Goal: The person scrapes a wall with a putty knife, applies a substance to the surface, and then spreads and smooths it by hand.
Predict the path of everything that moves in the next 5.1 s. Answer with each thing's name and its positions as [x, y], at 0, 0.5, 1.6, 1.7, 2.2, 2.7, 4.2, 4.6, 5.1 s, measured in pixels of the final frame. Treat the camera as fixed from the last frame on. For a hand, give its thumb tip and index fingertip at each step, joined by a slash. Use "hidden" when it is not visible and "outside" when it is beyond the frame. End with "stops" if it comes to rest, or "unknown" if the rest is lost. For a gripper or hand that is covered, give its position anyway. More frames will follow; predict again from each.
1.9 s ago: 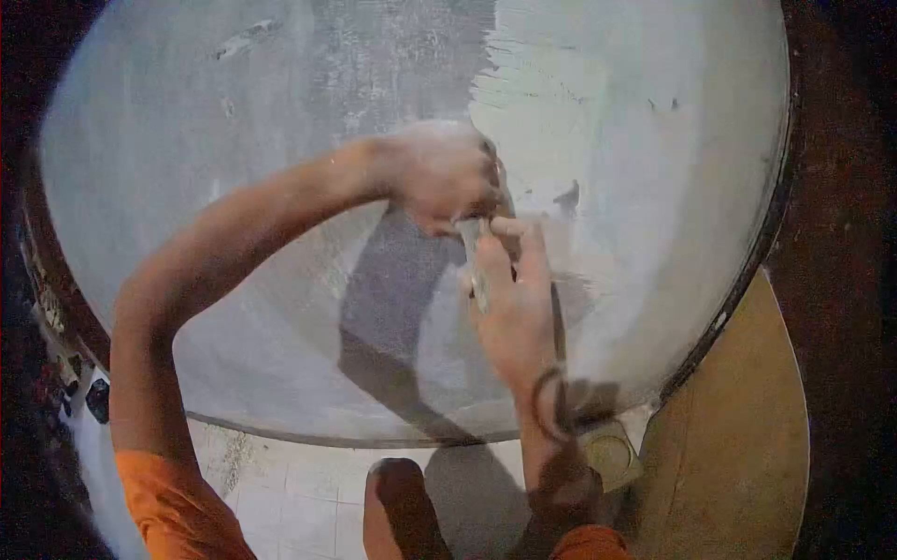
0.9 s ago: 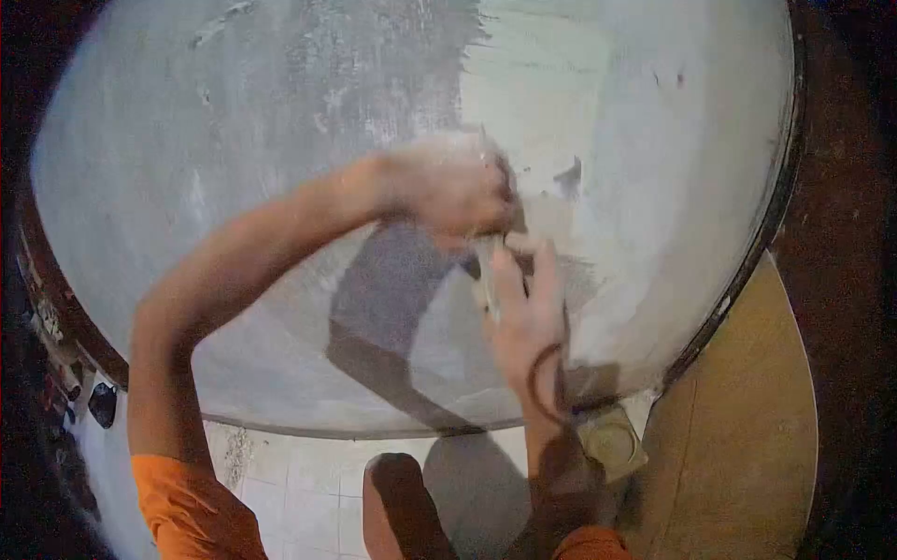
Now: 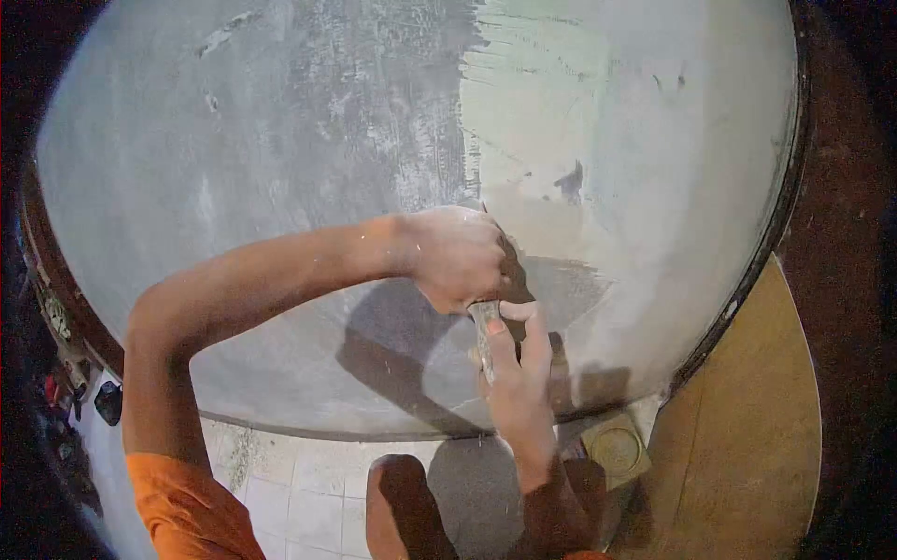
metal putty knife: [484, 309] [477, 290] [482, 191] [484, 212] [478, 221] [487, 193] [508, 331] [508, 324] [509, 297]
left hand: [474, 288]/[490, 277] [452, 272]/[469, 250] [453, 197]/[491, 178] [452, 212]/[491, 195] [454, 214]/[469, 192] [466, 198]/[485, 176] [499, 332]/[512, 313] [493, 319]/[508, 300] [494, 298]/[512, 279]
right hand: [495, 315]/[496, 316] [487, 296]/[491, 300] [493, 215]/[496, 222] [496, 228]/[498, 233] [488, 237]/[487, 244] [501, 207]/[499, 218] [516, 343]/[517, 345] [518, 336]/[519, 337] [515, 319]/[517, 319]

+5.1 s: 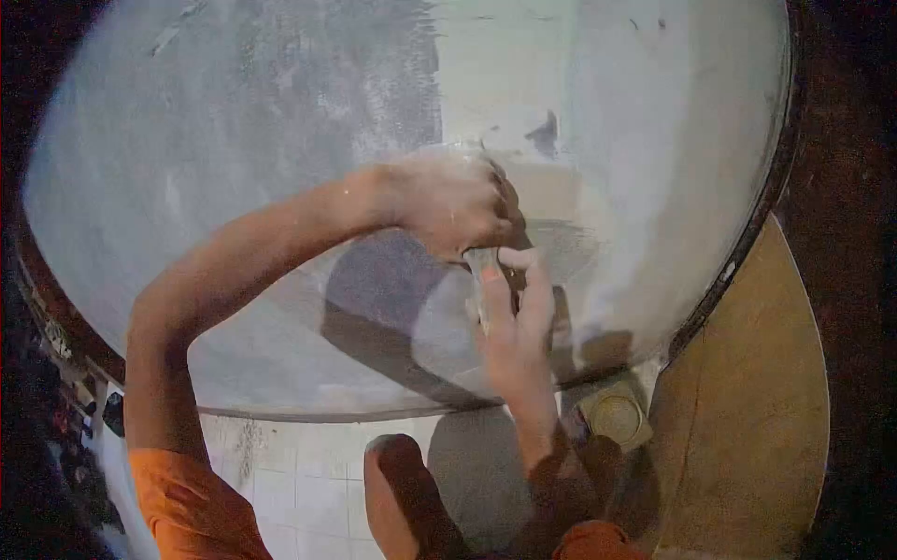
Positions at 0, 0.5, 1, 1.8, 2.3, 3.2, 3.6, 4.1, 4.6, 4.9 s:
metal putty knife: [481, 256] [473, 292] [470, 305] [486, 217] [529, 400] [557, 395] [527, 402] [493, 432] [411, 326] [459, 298]
left hand: [465, 258]/[484, 236] [455, 262]/[467, 245] [443, 275]/[464, 264] [474, 229]/[489, 206] [523, 399]/[541, 376] [535, 413]/[556, 396] [518, 399]/[531, 378] [519, 405]/[528, 393] [445, 425]/[446, 417] [447, 422]/[445, 402]
right hand: [487, 278]/[490, 279] [479, 296]/[482, 294] [474, 307]/[475, 313] [499, 239]/[503, 235] [538, 413]/[539, 403] [556, 372]/[558, 367] [509, 403]/[509, 402] [460, 451]/[475, 450] [370, 403]/[385, 402] [410, 385]/[423, 373]

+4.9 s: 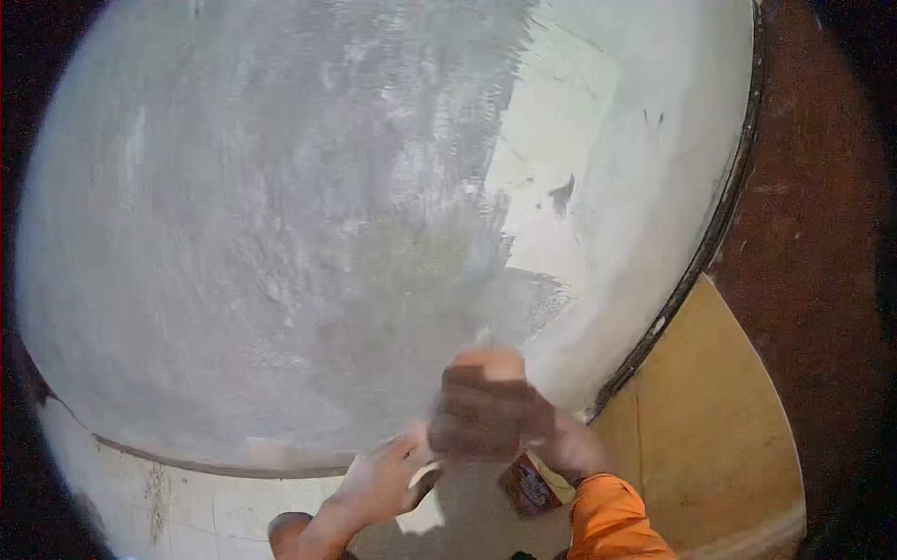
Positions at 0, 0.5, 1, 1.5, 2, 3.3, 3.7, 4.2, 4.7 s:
metal putty knife: [484, 342] [499, 320] [476, 350] [527, 318] [492, 378] [518, 330] [557, 299] [514, 367] [530, 327]
left hand: [436, 477]/[430, 457] [427, 474]/[429, 451] [399, 422]/[390, 379] [390, 420]/[396, 383] [387, 418]/[412, 381] stops
right hand: [426, 439]/[440, 425] [430, 423]/[444, 418] [419, 437]/[435, 426] [439, 398]/[458, 388] [451, 455]/[439, 436] [476, 413]/[469, 404] [487, 379]/[489, 370] [483, 434]/[484, 424] [489, 406]/[492, 395]

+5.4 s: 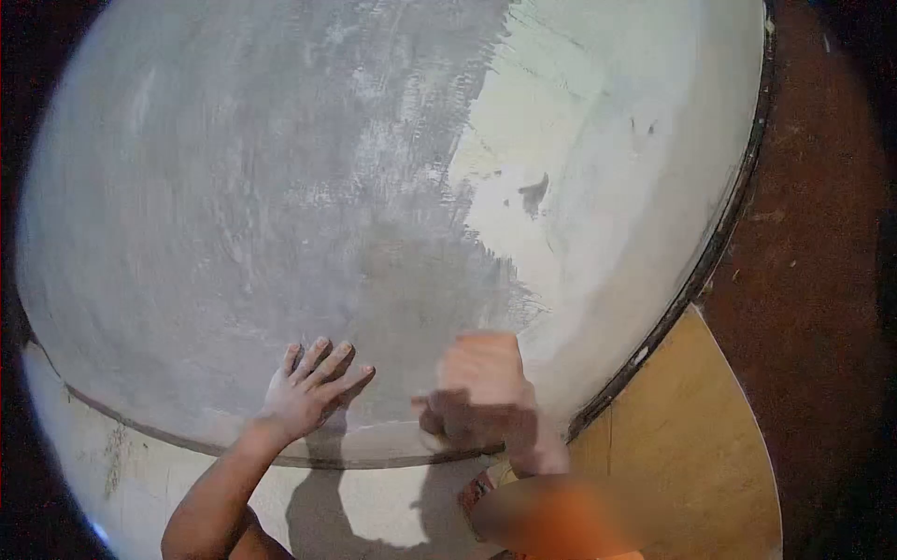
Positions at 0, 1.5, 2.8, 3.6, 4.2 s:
metal putty knife: [492, 325] [453, 269] [435, 262] [416, 315] [420, 310]
left hand: [339, 400]/[367, 369] [334, 402]/[358, 373] [328, 409]/[340, 376] [330, 408]/[346, 382] [335, 409]/[355, 378]
right hand: [431, 418]/[425, 400] [361, 375]/[349, 352] [343, 397]/[338, 381] [363, 420]/[370, 391] [365, 411]/[373, 381]

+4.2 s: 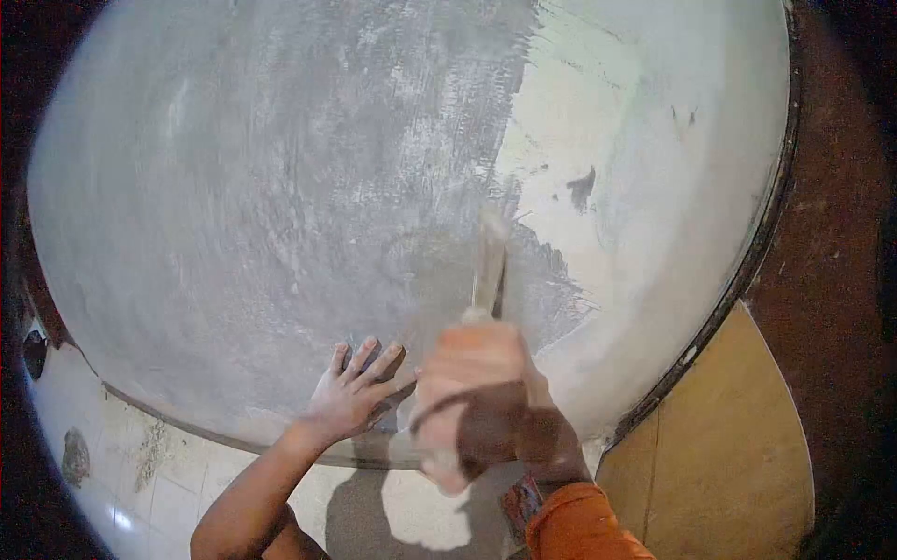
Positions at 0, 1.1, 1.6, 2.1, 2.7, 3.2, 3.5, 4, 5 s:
metal putty knife: [481, 307] [495, 305] [514, 281] [504, 307] [504, 318] [517, 293] [499, 260] [539, 240] [503, 286]
right hand: [424, 406]/[433, 376] [435, 412]/[441, 383] [450, 396]/[456, 368] [457, 392]/[460, 364] [455, 395]/[454, 370] [451, 391]/[453, 363] [430, 393]/[435, 364] [436, 364]/[445, 330] [421, 389]/[435, 358]

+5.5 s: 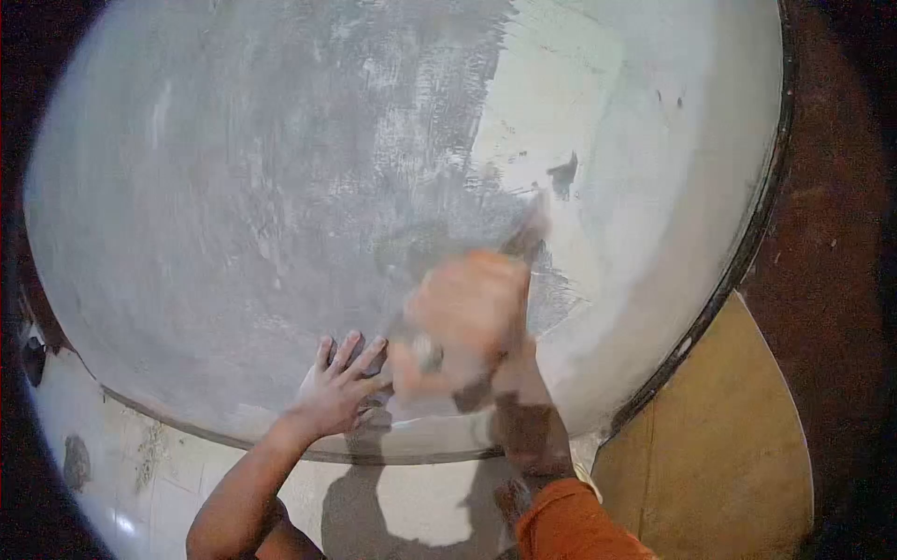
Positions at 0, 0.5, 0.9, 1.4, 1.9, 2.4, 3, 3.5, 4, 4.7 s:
metal putty knife: [516, 249] [493, 289] [509, 259] [492, 298] [496, 279] [451, 305] [245, 442] [278, 465] [335, 418] [368, 356]
left hand: [366, 415]/[393, 373] [366, 413]/[400, 370] [370, 416]/[402, 368] [367, 414]/[402, 371] [372, 413]/[402, 367] [368, 411]/[399, 366] [317, 380]/[296, 311] [336, 399]/[346, 358] [363, 393]/[373, 344] [341, 385]/[354, 364]
right hand: [417, 361]/[434, 332] [413, 382]/[430, 357] [417, 370]/[437, 346] [420, 386]/[438, 366] [410, 371]/[438, 354] [365, 414]/[404, 391] [205, 493]/[229, 476] [233, 514]/[269, 498] [334, 497]/[343, 469] [441, 264]/[443, 278]

